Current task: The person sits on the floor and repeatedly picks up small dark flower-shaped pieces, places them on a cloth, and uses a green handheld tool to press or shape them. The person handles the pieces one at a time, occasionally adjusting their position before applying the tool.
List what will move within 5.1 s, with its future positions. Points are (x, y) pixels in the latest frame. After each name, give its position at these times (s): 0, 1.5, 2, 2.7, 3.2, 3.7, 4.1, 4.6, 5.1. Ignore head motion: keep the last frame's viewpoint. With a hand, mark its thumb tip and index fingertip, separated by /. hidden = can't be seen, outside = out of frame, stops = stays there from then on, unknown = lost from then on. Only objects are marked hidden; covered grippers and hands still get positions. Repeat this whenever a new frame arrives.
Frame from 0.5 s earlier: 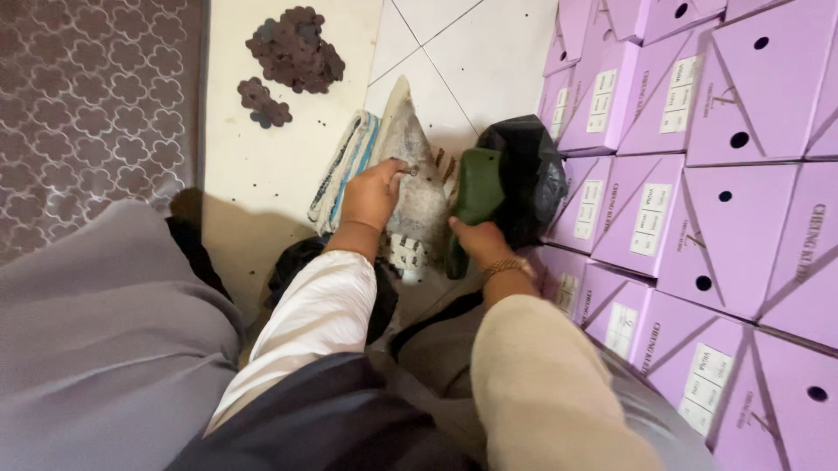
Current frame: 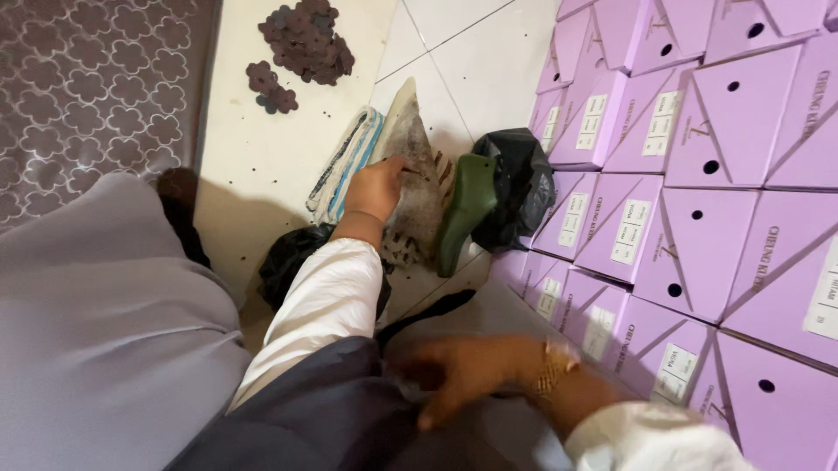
green plastic shoe last: (466, 207) (466, 207) (466, 207) (469, 201) (468, 199) (484, 174) (426, 187) (461, 178) (473, 157)
right hand: (426, 410)/(401, 361) (409, 363)/(413, 303) (393, 404)/(385, 397) (438, 215)/(477, 217) (438, 218)/(462, 225) (440, 208)/(468, 194) (399, 230)/(440, 202) (406, 216)/(455, 189) (417, 204)/(463, 180)

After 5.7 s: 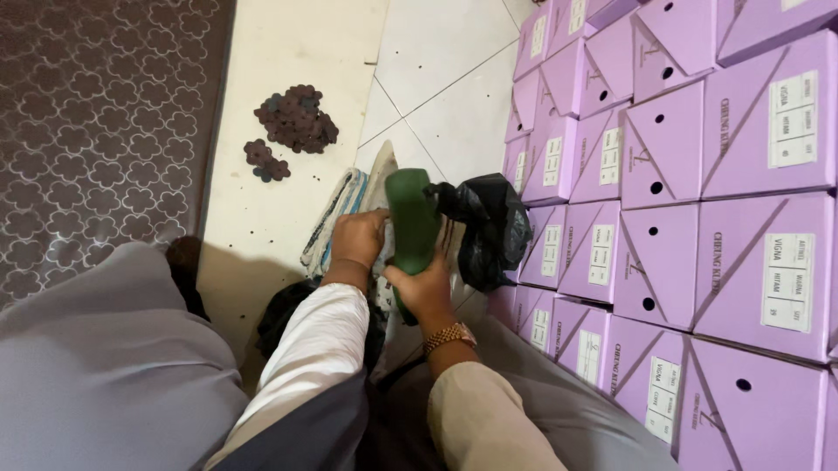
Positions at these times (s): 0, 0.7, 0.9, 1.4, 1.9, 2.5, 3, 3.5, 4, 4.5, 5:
green plastic shoe last: (412, 225) (425, 207) (453, 206) (427, 200) (422, 215) (419, 215) (407, 222) (408, 229) (447, 213) (477, 199) (467, 192)
right hand: (388, 266)/(408, 244) (395, 251)/(426, 230) (400, 247)/(438, 223) (397, 247)/(439, 223) (396, 258)/(437, 233) (395, 259)/(428, 233) (390, 268)/(416, 244) (393, 264)/(424, 234) (393, 247)/(422, 221) (400, 243)/(440, 215) (404, 243)/(444, 217)

